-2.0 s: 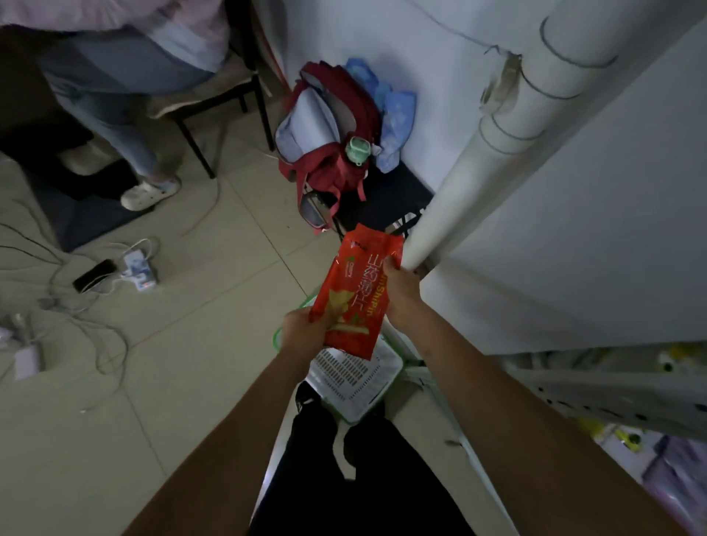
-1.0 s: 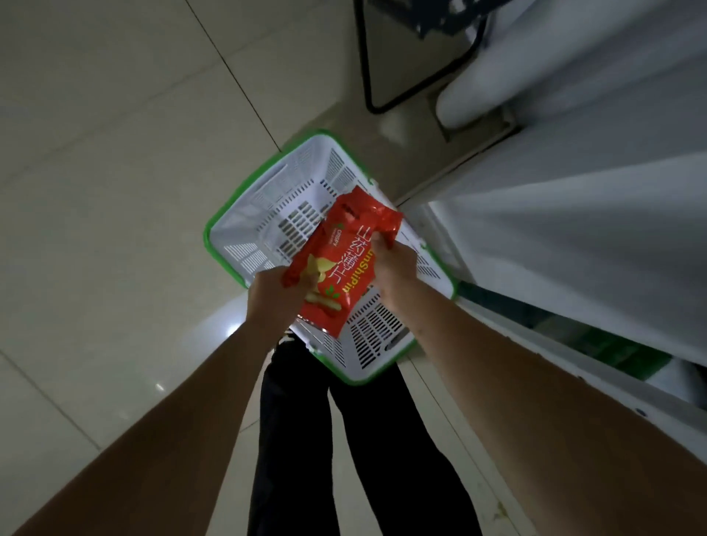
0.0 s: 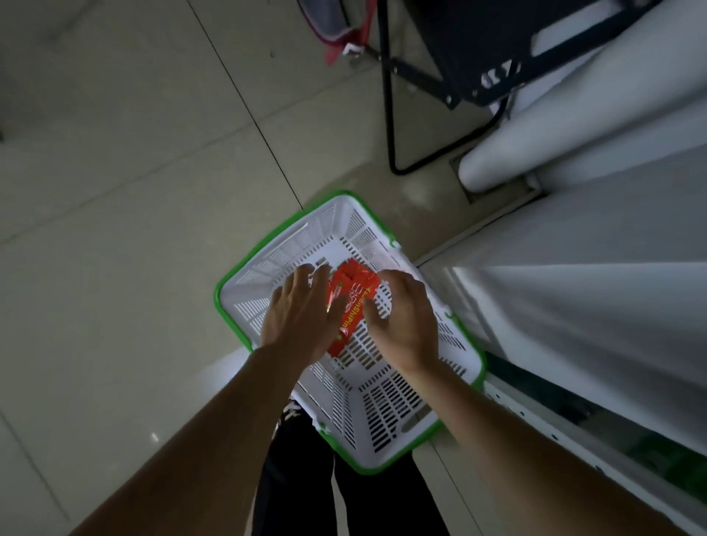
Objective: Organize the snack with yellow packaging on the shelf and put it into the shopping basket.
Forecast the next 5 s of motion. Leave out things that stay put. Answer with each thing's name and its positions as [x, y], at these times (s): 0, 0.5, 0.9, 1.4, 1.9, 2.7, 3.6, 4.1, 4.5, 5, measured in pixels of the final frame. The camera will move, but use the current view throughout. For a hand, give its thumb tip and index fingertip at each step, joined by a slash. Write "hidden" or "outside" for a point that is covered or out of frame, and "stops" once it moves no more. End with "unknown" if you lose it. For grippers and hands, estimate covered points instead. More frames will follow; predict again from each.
left hand: [345, 288]/[328, 266] [451, 64]/[304, 99] unknown
right hand: [366, 298]/[378, 277] [453, 215]/[483, 180] unknown

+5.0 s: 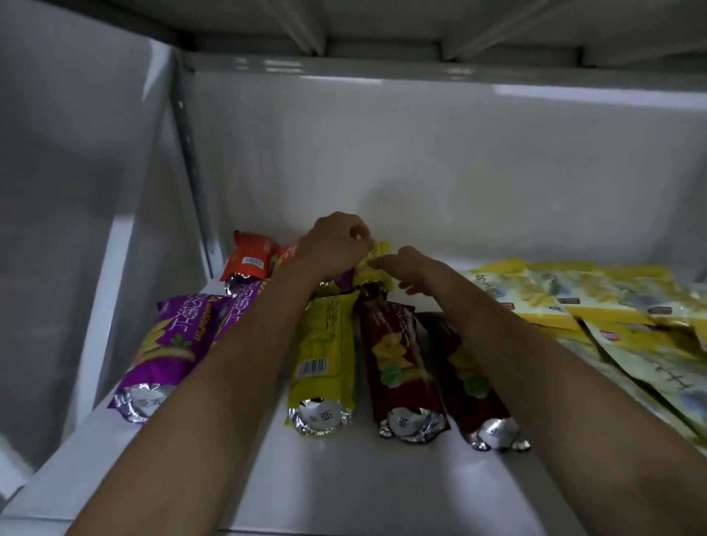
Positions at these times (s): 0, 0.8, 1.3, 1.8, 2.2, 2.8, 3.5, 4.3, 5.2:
yellow yam chip packet: [373, 266] [380, 197] [381, 209] [379, 213] [380, 227] [378, 225] [397, 227] [396, 211] [412, 205]
left hand: [370, 239]/[370, 238] [374, 198]/[382, 211] [372, 196]/[378, 201] [371, 187]/[377, 192] [374, 178]/[379, 189] [371, 171]/[376, 180] [395, 184]/[394, 185] [391, 196]/[394, 192] [412, 219]/[409, 218]
right hand: [368, 262]/[390, 263] [388, 230]/[385, 220] [396, 228]/[389, 224] [394, 216]/[388, 211] [403, 204]/[398, 202] [408, 186]/[399, 180] [418, 171]/[412, 166] [428, 158]/[416, 160] [440, 155]/[421, 166]

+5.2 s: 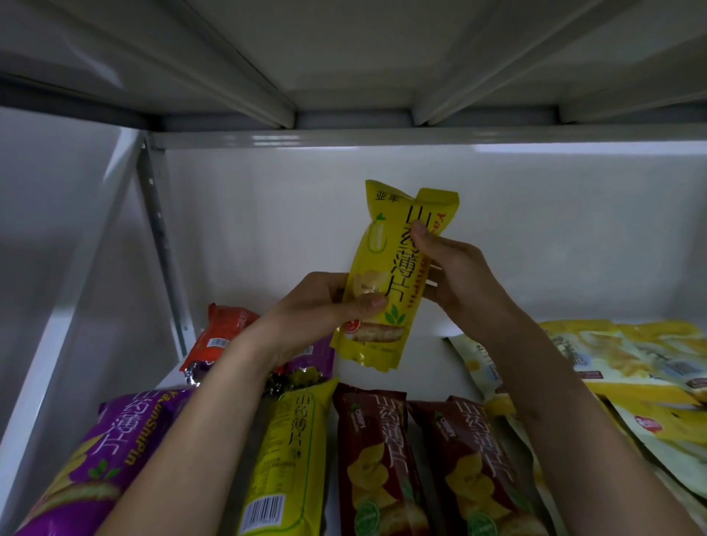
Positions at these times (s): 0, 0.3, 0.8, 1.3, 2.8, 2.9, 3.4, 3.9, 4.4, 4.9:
yellow yam chip packet: [392, 276] [389, 269] [386, 249] [367, 254] [359, 305] [358, 304] [364, 296] [373, 293] [370, 272] [375, 244]
left hand: [386, 301]/[387, 295] [385, 291]/[388, 287] [375, 278]/[379, 276] [352, 251]/[360, 260] [345, 239]/[355, 239] [351, 241]/[356, 241] [360, 241]/[366, 238] [361, 241]/[366, 249] [359, 255]/[364, 256] [364, 258]/[369, 253]
right hand: [413, 227]/[396, 237] [398, 254]/[387, 254] [392, 265]/[380, 259] [378, 301]/[368, 285] [386, 253]/[376, 256] [382, 258]/[375, 257] [387, 241]/[382, 230] [395, 239]/[387, 235] [392, 247]/[386, 255] [393, 248]/[388, 238]

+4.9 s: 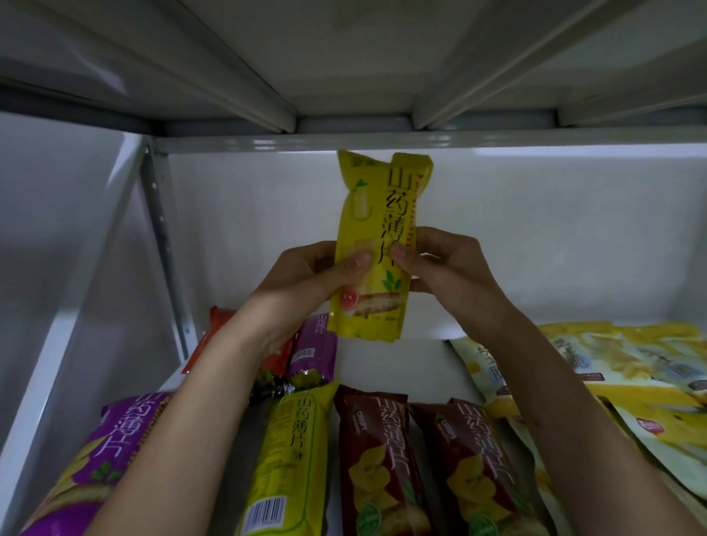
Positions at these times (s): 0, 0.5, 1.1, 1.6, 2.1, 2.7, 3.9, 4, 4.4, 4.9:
yellow yam chip packet: [376, 246] [398, 232] [395, 238] [366, 239] [371, 241] [366, 249] [369, 292] [364, 305] [354, 304] [364, 303]
left hand: [365, 260]/[370, 256] [382, 283]/[386, 271] [382, 267]/[363, 226] [378, 280]/[371, 247] [361, 278]/[366, 263] [355, 259]/[363, 251] [347, 238]/[362, 241] [347, 230]/[358, 235] [339, 236]/[343, 234] [345, 236]/[355, 237]
right hand: [394, 251]/[389, 240] [411, 243]/[393, 235] [392, 247]/[394, 246] [380, 255]/[370, 255] [388, 259]/[376, 254] [385, 263]/[374, 254] [398, 238]/[387, 251] [381, 241]/[381, 262] [366, 259]/[360, 255] [380, 241]/[374, 253]

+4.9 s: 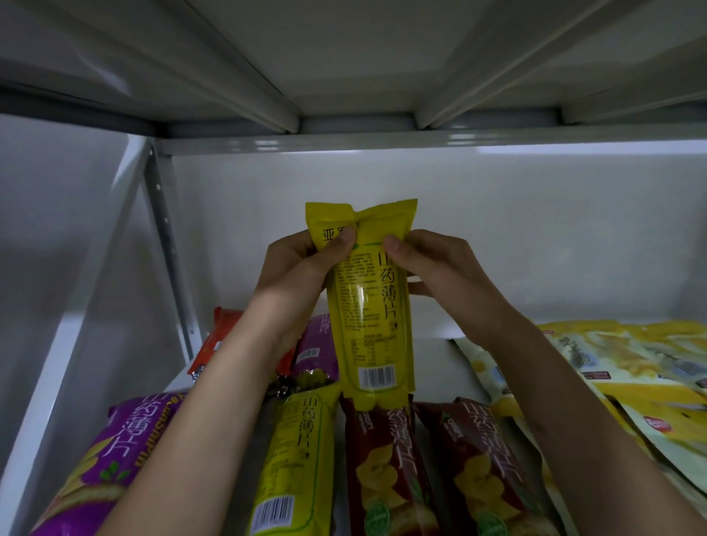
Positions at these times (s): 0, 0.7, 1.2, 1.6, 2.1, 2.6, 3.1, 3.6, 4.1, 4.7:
yellow yam chip packet: [369, 303] [380, 279] [383, 263] [376, 242] [364, 245] [353, 247] [349, 284] [350, 295] [357, 309] [385, 295]
left hand: [350, 235]/[359, 236] [373, 260]/[379, 260] [396, 294]/[387, 275] [377, 290]/[380, 279] [352, 250]/[361, 261] [335, 233]/[343, 241] [331, 223]/[343, 232] [339, 230]/[349, 232] [350, 236]/[352, 240] [354, 254]/[346, 239]
right hand: [386, 241]/[379, 252] [396, 237]/[390, 254] [396, 246]/[385, 260] [390, 257]/[377, 267] [371, 306]/[361, 286] [367, 283]/[356, 280] [374, 261]/[358, 266] [383, 246]/[370, 253] [383, 253]/[369, 253] [393, 238]/[404, 246]

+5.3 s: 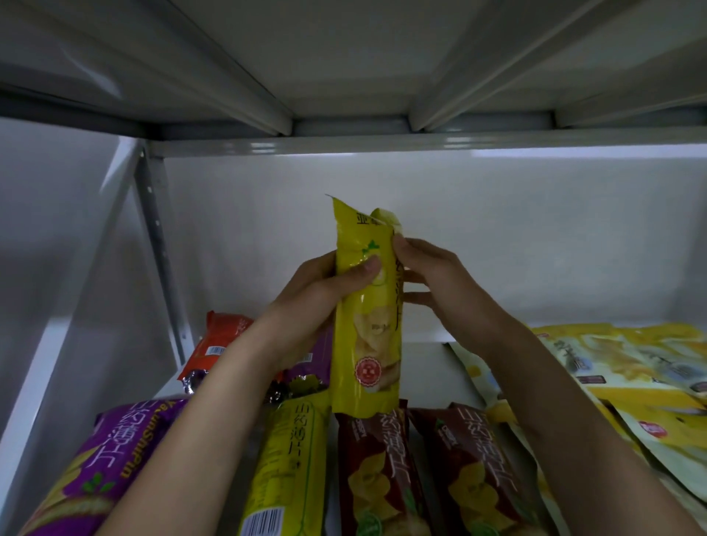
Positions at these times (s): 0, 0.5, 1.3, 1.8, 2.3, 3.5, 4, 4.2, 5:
yellow yam chip packet: [368, 309] [362, 288] [390, 257] [375, 281] [389, 348] [385, 364] stops
purple yam chip packet: [312, 360] [312, 360] [312, 360] [312, 360] [310, 352] [341, 305] [371, 267] [368, 257] [364, 245]
left hand: [377, 265]/[383, 263] [337, 236]/[347, 257] [387, 278]/[385, 276] [370, 285]/[343, 323] [319, 339]/[297, 355] [341, 315]/[327, 307] [366, 285]/[364, 290] [363, 285]/[366, 286] [356, 267]/[363, 273]
right hand: [387, 236]/[378, 247] [381, 241]/[376, 242] [407, 248]/[391, 242] [375, 300]/[381, 287] [381, 349]/[407, 354] [382, 307]/[378, 316] [369, 291]/[377, 286] [383, 277]/[387, 274] [382, 273]/[374, 272]

